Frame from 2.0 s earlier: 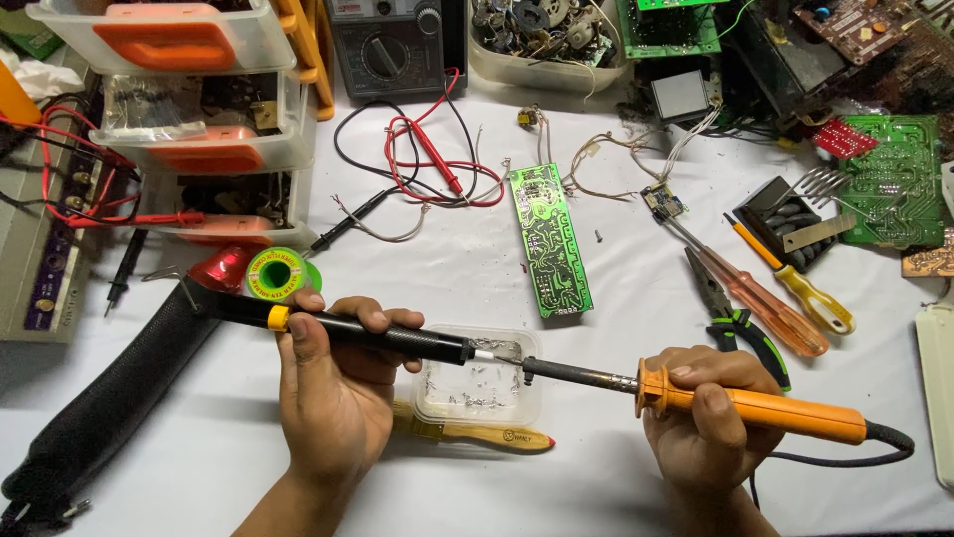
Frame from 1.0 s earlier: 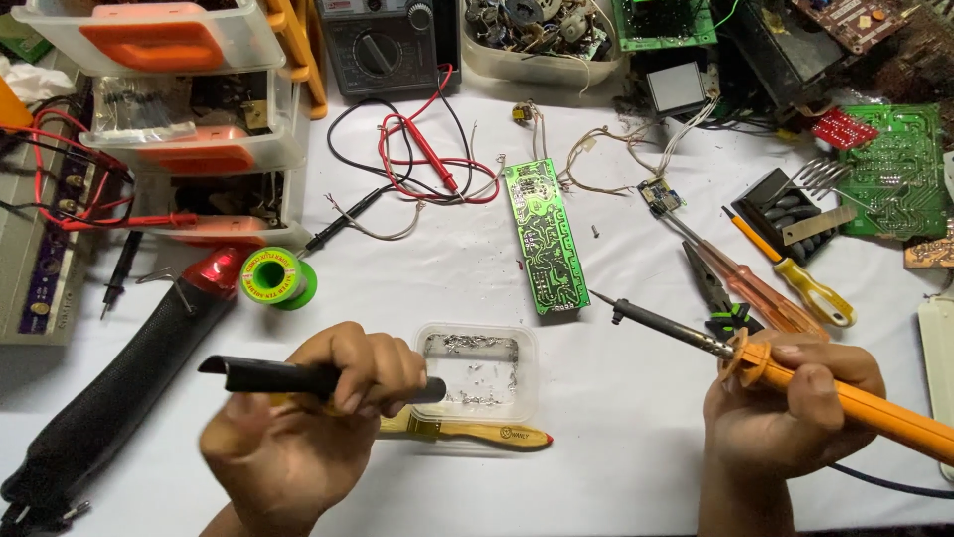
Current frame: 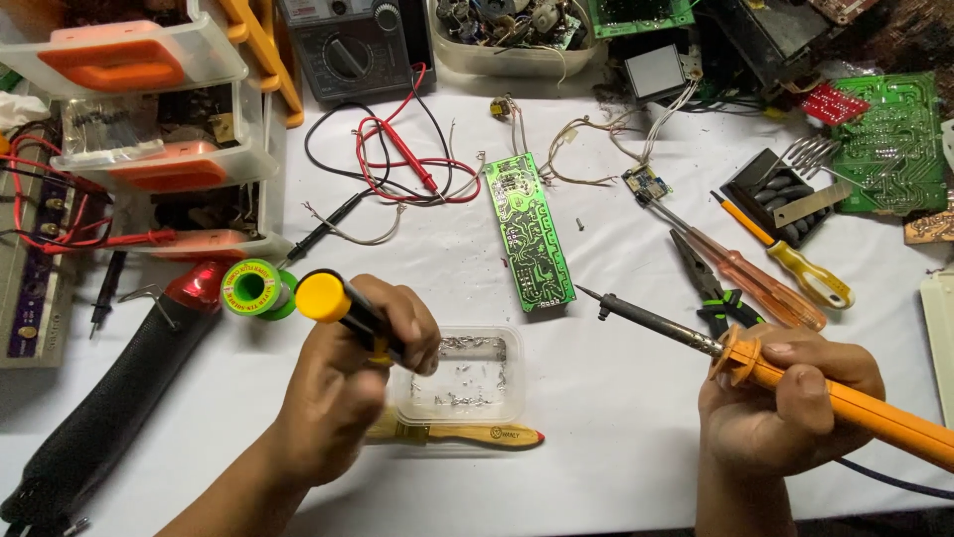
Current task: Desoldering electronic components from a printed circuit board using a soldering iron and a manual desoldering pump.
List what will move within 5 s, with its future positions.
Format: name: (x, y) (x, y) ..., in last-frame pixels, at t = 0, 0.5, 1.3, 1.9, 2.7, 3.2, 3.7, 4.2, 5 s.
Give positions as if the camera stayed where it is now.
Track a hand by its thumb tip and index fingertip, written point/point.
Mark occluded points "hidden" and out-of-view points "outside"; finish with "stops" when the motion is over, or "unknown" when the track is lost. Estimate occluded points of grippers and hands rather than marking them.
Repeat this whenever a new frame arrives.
black and yellow desoldering pump: (362, 319) (347, 351) (317, 294) (303, 322) (334, 315) (278, 309) (344, 146) (390, 149) (406, 148)
orange soldering iron: (765, 368) (762, 370) (766, 365) (754, 360) (753, 361) (752, 361) (831, 308) (755, 272) (765, 302)
left hand: (371, 380)/(407, 344) (343, 345)/(377, 339) (376, 323)/(360, 294) (287, 329)/(325, 326) (192, 335)/(356, 352) (249, 352)/(316, 316) (351, 157)/(365, 134) (375, 138)/(400, 126) (451, 171)/(441, 163)
right hand: (799, 368)/(782, 362) (794, 365)/(780, 363) (802, 365)/(788, 360) (791, 361)/(778, 356) (788, 363)/(778, 358) (786, 359)/(779, 357) (891, 308)/(862, 309) (798, 259)/(763, 267) (806, 292)/(783, 297)

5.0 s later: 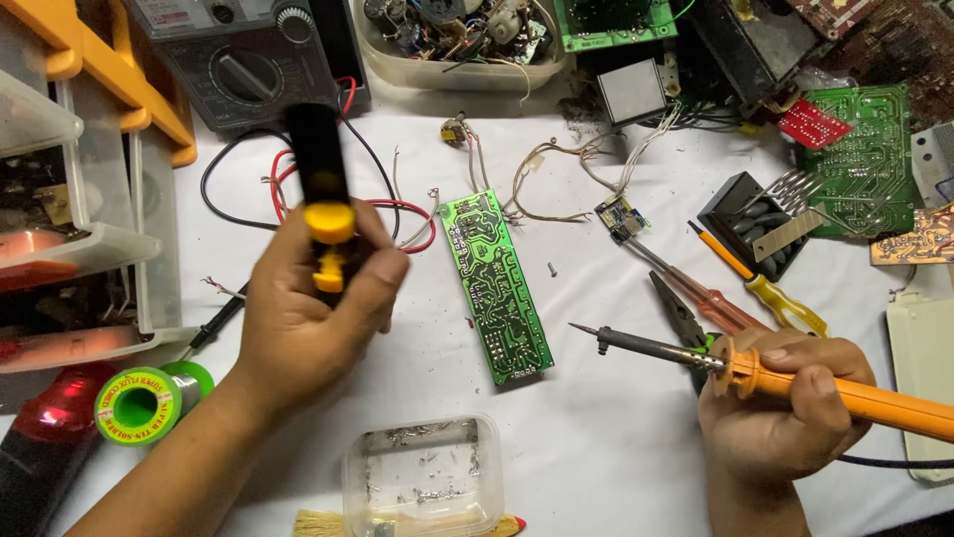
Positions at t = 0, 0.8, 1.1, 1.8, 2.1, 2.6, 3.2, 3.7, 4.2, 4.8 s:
black and yellow desoldering pump: (331, 231) (498, 314) (502, 315) (412, 175) (409, 181) (412, 185) (483, 289) (497, 320) (393, 207) (334, 299)
orange soldering iron: (763, 379) (895, 386) (917, 390) (899, 384) (890, 379) (887, 381) (879, 378) (869, 381) (810, 386) (698, 393)
long narrow green circuit board: (496, 286) (510, 280) (514, 278) (510, 212) (510, 210) (510, 211) (530, 289) (507, 299) stops
left hand: (395, 257)/(381, 246) (478, 326)/(493, 294) (473, 302)/(482, 293) (478, 206)/(464, 206) (476, 206)/(465, 212) (479, 210)/(468, 212) (492, 320)/(491, 296) (465, 324)/(482, 308) (464, 282)/(466, 207) (339, 342)/(371, 294)
right hand: (812, 375)/(781, 371) outside/(932, 391) outside outside/(932, 391) outside/(921, 393) outside/(918, 391) outside/(911, 391) outside/(901, 389) (876, 394)/(841, 385) (720, 384)/(695, 380)

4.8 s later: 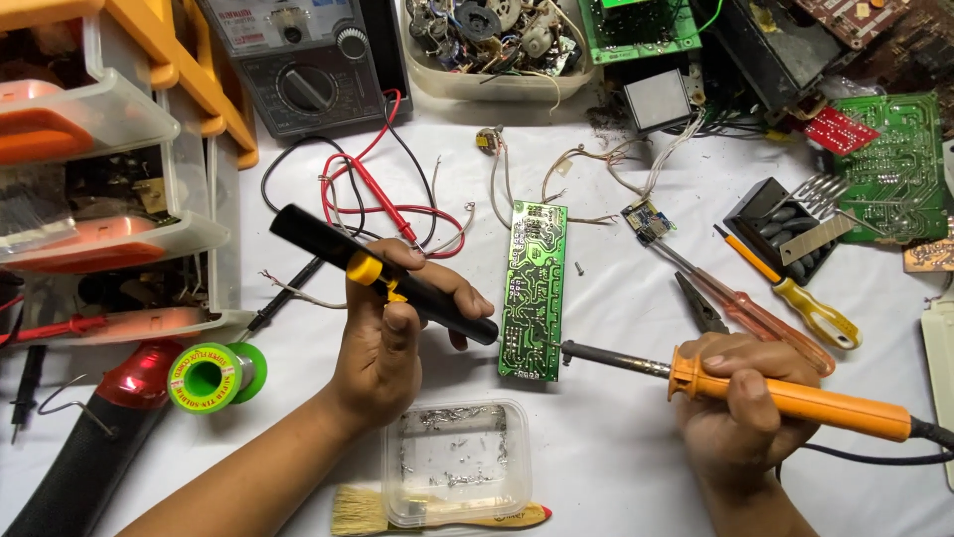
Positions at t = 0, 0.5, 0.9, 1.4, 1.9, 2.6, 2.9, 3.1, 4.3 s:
black and yellow desoldering pump: (388, 277) (403, 269) (371, 263) (359, 263) (379, 260) (391, 255) (389, 252) (389, 251) (384, 267)
orange soldering iron: (723, 383) (692, 383) (717, 383) (689, 363) (675, 368) (661, 381) (660, 380) (656, 377) (663, 366)
left hand: (394, 313)/(417, 276) (413, 295)/(430, 272) (375, 284)/(394, 263) (366, 284)/(382, 255) (385, 279)/(406, 261) (403, 270)/(423, 259) (401, 269)/(422, 256) (402, 266)/(423, 254) (411, 289)/(417, 272)
right hand: (745, 374)/(720, 371) (707, 371)/(690, 369) (743, 374)/(726, 372) (706, 347)/(689, 355) (687, 354)/(674, 357) (672, 371)/(660, 363) (672, 369)/(659, 362) (670, 364)/(658, 357) (674, 351)/(663, 348)

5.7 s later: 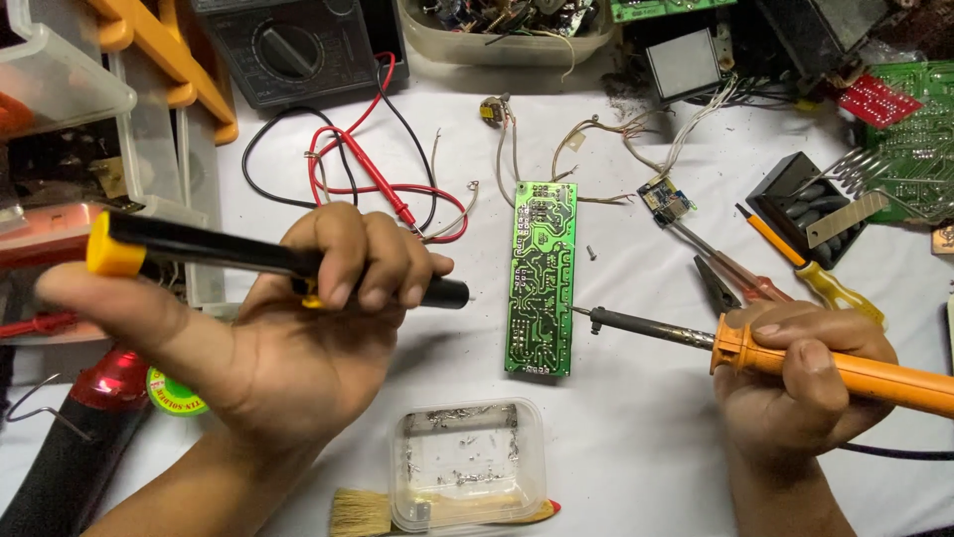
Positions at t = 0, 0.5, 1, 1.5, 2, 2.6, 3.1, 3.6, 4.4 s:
black and yellow desoldering pump: (276, 260) (404, 521) (376, 392) (411, 257) (414, 262) (411, 252) (408, 251) (408, 252) (413, 261)
orange soldering iron: (768, 355) (767, 361) (769, 378) (701, 370) (695, 370) (687, 381) stops
left hand: (77, 323)/(319, 301) outside/(431, 528) (435, 448)/(428, 387) (412, 292)/(442, 243) (433, 300)/(453, 259) (430, 287)/(454, 255) (426, 286)/(450, 255) (425, 288)/(450, 256) (433, 302)/(452, 268)
right hand: (802, 347)/(782, 349) (794, 350)/(771, 344) (785, 366)/(758, 362) (714, 355)/(696, 352) (713, 360)/(699, 354) (703, 373)/(685, 362) stops

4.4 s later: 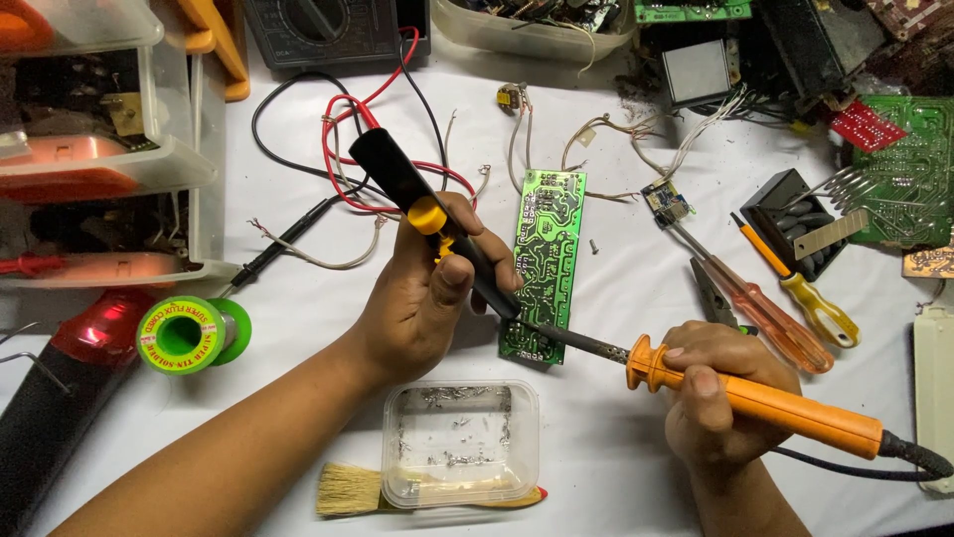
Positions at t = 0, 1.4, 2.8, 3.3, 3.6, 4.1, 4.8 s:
black and yellow desoldering pump: (440, 228) (365, 525) (304, 424) (233, 418) (285, 438) (288, 440) (180, 409)
orange soldering iron: (686, 377) (732, 379) (619, 429) (594, 434) (590, 438) (584, 435) (564, 444)
left hand: (460, 269)/(475, 241) outside (264, 431)/(298, 397) (172, 425)/(220, 383) (238, 449)/(274, 409) (245, 448)/(280, 409) (139, 413)/(185, 364)
right hand: (700, 369)/(683, 357) (749, 369)/(731, 367) (544, 474)/(615, 477) (526, 479)/(589, 483) (517, 478)/(588, 491) (523, 464)/(585, 489) (515, 488)/(566, 496)

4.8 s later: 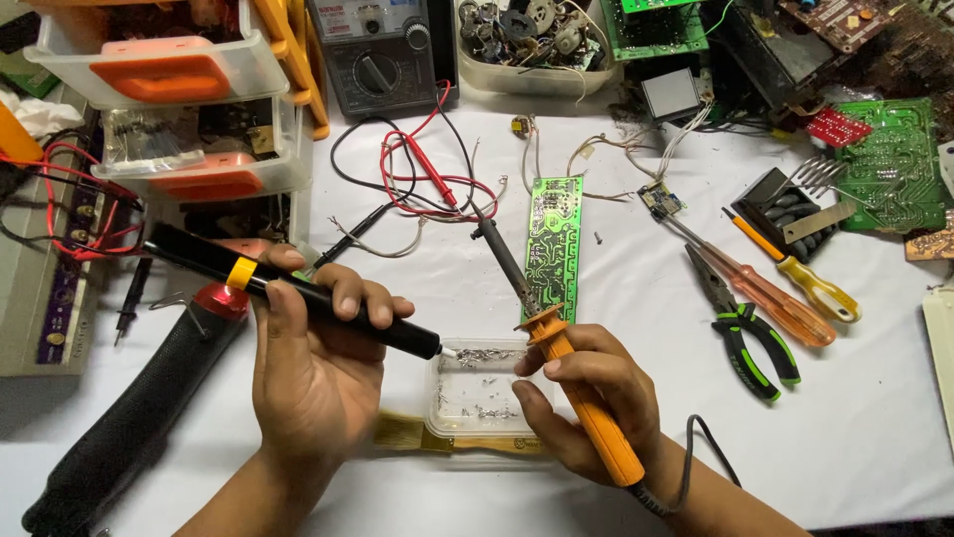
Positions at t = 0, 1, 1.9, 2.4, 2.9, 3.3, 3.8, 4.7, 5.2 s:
black and yellow desoldering pump: (298, 294) (431, 196) (419, 199) (437, 217) stops
orange soldering iron: (556, 346) (719, 300) (717, 325) (687, 338) (675, 336) (670, 336) stops
left hand: (278, 288)/(301, 268) (454, 211)/(456, 196) (441, 211)/(448, 208) (459, 228)/(467, 225) (467, 235)/(475, 224) stops
right hand: (522, 389)/(555, 373) (752, 303)/(728, 293) (720, 318)/(721, 313) (686, 318)/(686, 325) (669, 316)/(671, 325) (665, 318)/(668, 327) stops

